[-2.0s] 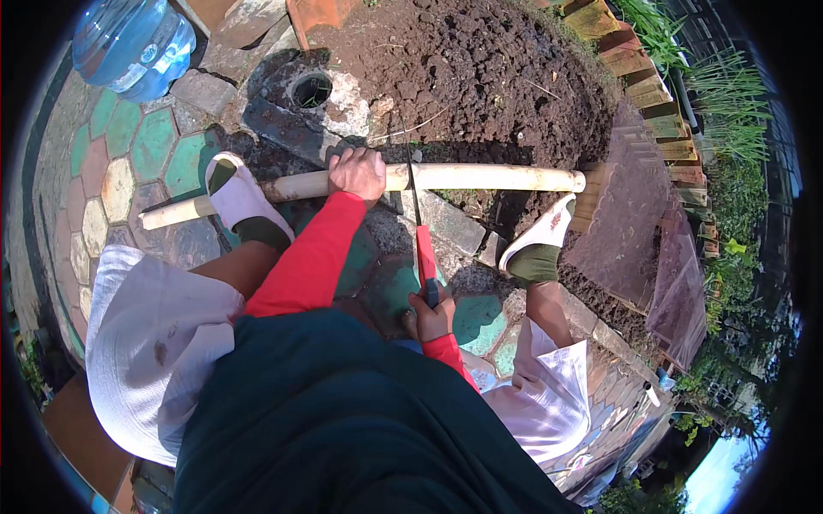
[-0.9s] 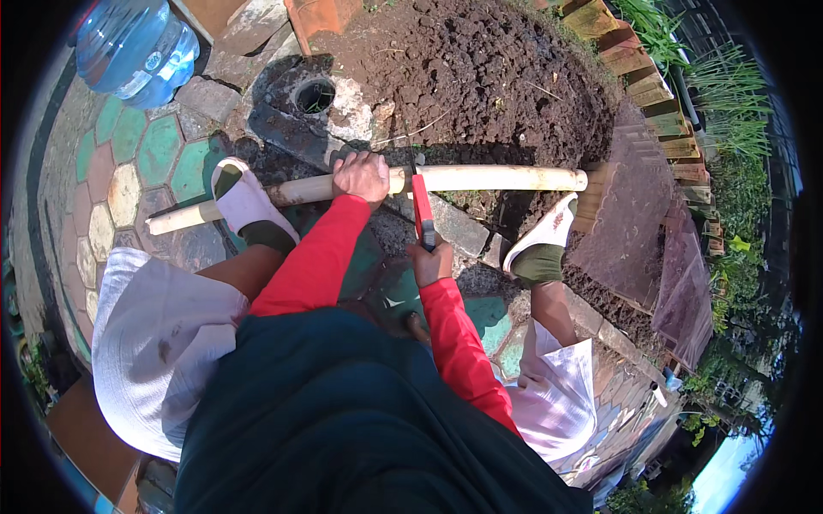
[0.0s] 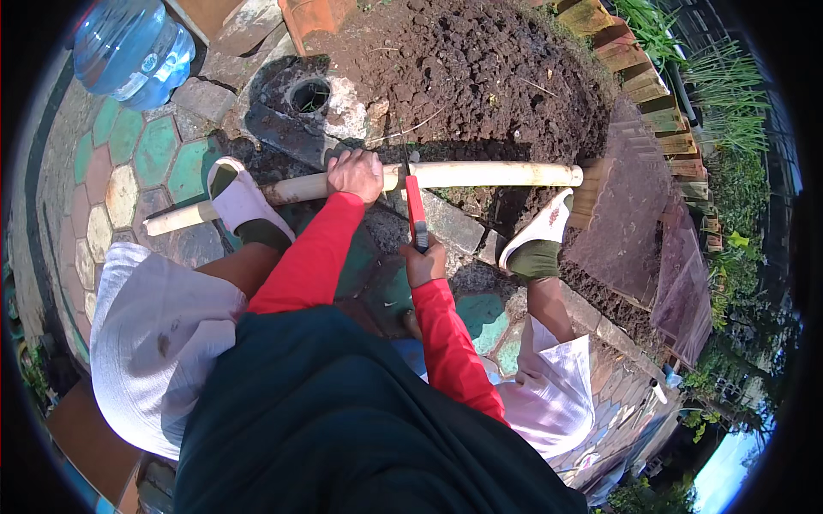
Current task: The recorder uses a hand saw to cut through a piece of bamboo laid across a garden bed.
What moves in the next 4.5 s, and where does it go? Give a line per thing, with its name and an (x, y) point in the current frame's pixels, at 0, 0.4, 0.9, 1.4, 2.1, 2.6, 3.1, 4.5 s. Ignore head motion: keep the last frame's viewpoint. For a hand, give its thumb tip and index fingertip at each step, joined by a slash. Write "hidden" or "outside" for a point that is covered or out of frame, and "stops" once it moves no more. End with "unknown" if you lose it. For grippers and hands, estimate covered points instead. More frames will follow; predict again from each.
red-handled hand saw: (411, 184) (411, 198) (409, 167) (416, 172) (417, 181) (425, 246) (429, 229) (416, 199)
pale bamboo pole: (365, 179) (361, 179) (360, 180) (349, 185) (352, 184) (350, 187) (357, 177) (349, 182)
right hand: (404, 251)/(412, 249) (404, 265)/(411, 262) (400, 233)/(407, 229) (405, 230)/(412, 229) (403, 244)/(411, 243) (408, 305)/(415, 307) (420, 303)/(426, 306) (410, 269)/(419, 270)

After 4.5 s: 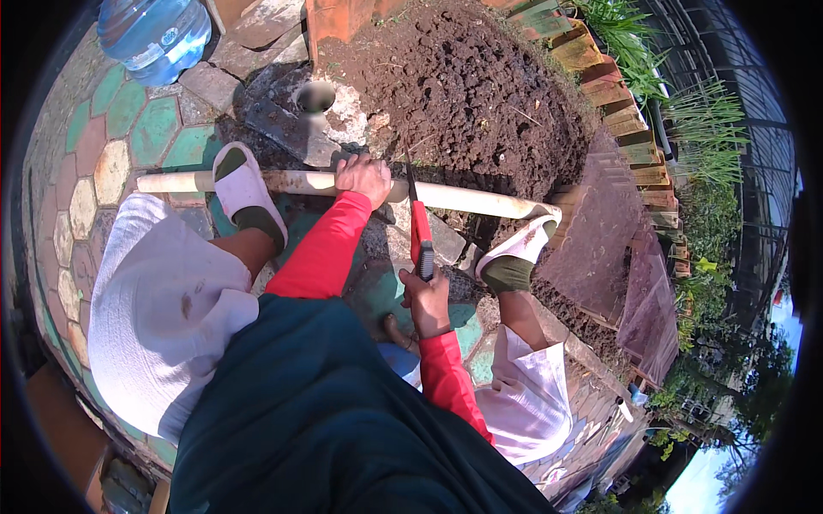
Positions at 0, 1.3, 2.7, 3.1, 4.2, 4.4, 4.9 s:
red-handled hand saw: (418, 208) (416, 184) (444, 204) (427, 253) (428, 272) stops
right hand: (405, 272)/(413, 274) (403, 250)/(409, 245) (437, 269)/(443, 276) (409, 320)/(417, 322) (409, 337)/(415, 338) (411, 341)/(417, 343) (406, 342)/(408, 340)

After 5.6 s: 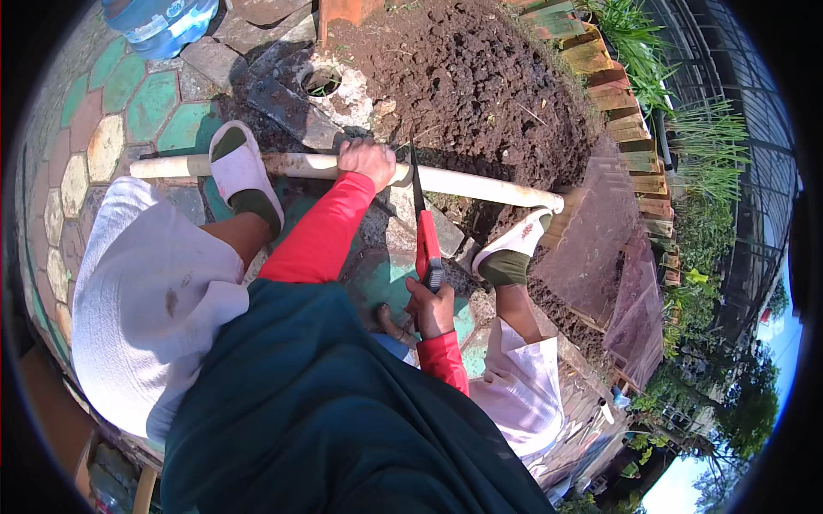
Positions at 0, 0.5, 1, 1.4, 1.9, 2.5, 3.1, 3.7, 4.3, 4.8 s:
red-handled hand saw: (424, 217) (440, 244) (429, 208) (423, 178) (423, 177) (419, 185) (418, 199) (428, 230) (431, 211) (421, 183)
right hand: (412, 281)/(417, 289) (429, 311)/(433, 319) (415, 274)/(423, 276) (406, 234)/(413, 240) (409, 239)/(415, 243) (394, 241)/(405, 246) (387, 248)/(396, 248) (413, 301)/(419, 305) (417, 279)/(426, 280) (408, 240)/(415, 247)

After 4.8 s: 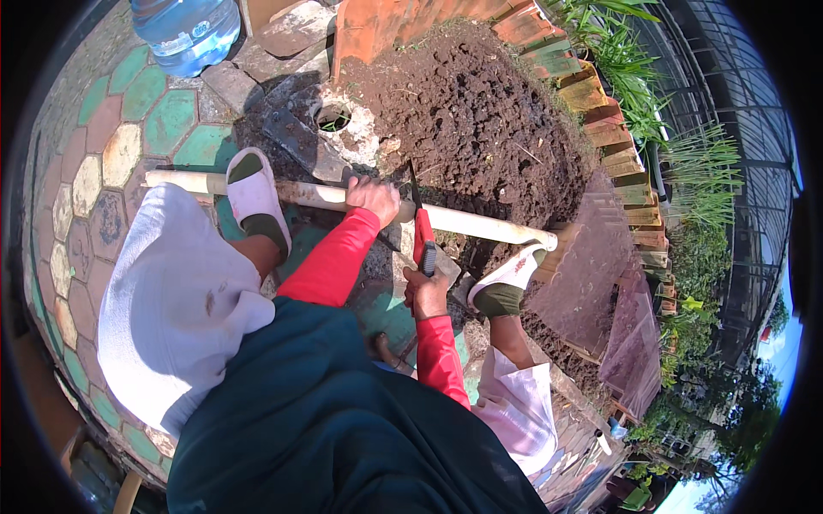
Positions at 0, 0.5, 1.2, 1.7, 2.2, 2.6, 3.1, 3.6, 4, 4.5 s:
red-handled hand saw: (422, 216) (422, 205) (430, 257) (412, 288) (405, 288) (416, 269) (404, 281) (402, 280) (405, 258) (399, 244)
left hand: (392, 191)/(384, 197) (396, 188)/(388, 193) (393, 213)/(383, 204) (386, 211)/(374, 193) (387, 209)/(374, 194) (383, 205)/(372, 188) (375, 209)/(370, 190) (371, 214)/(372, 192) (363, 219)/(372, 193) (367, 207)/(360, 183)
right hand: (408, 270)/(415, 277) (403, 260)/(408, 260) (414, 315)/(417, 317) (390, 347)/(394, 343) (381, 352)/(390, 344) (386, 331)/(390, 329) (381, 346)/(393, 334) (381, 342)/(392, 329) (381, 317)/(388, 306) (376, 302)/(384, 293)

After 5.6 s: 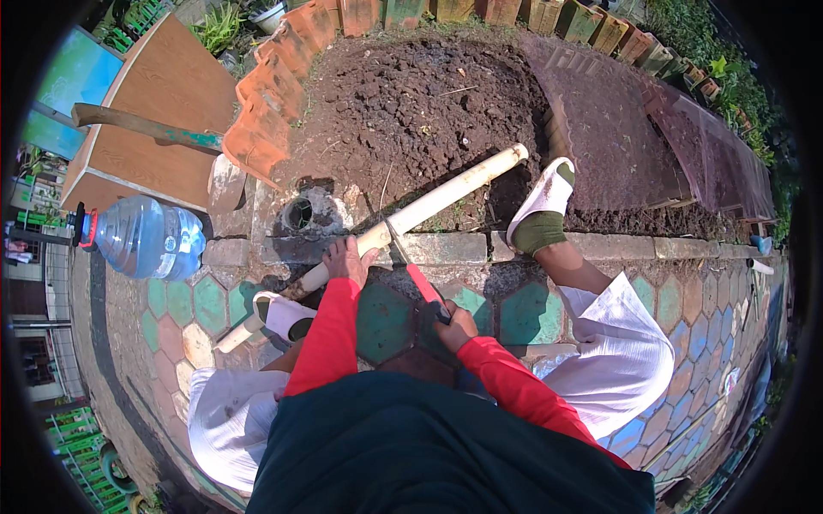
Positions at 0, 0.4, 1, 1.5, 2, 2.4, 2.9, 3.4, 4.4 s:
red-handled hand saw: (411, 269) (415, 252) (413, 257) (402, 231) (398, 240) (386, 182) (423, 265) (424, 280) (420, 282)
pale bamboo pole: (358, 248) (358, 243) (355, 245) (353, 249) (354, 259) (355, 265) stops
left hand: (374, 252)/(353, 243) (372, 245)/(348, 238) (375, 253)/(355, 236) (381, 247)/(360, 229) (381, 255)/(365, 242) (377, 267)/(363, 251) (363, 262)/(358, 246) (373, 270)/(359, 251) (381, 263)/(357, 251)
right hand: (437, 320)/(440, 312) (435, 306)/(432, 298) (431, 310)/(433, 295) (424, 273)/(437, 278) (415, 270)/(426, 272) (407, 199)/(417, 205) (447, 326)/(454, 321) (445, 343)/(454, 340) (439, 345)/(453, 336)

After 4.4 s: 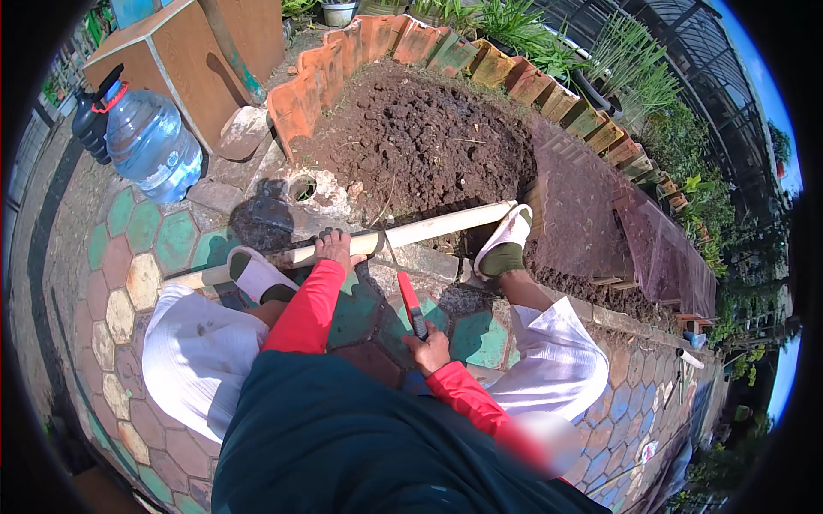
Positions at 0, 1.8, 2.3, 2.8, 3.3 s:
red-handled hand saw: (403, 278) (413, 270) (400, 268) (396, 269) (471, 251)
right hand: (405, 337)/(416, 335) (408, 327)/(414, 325) (405, 327)/(412, 324) (404, 324)/(411, 322) (453, 318)/(465, 314)

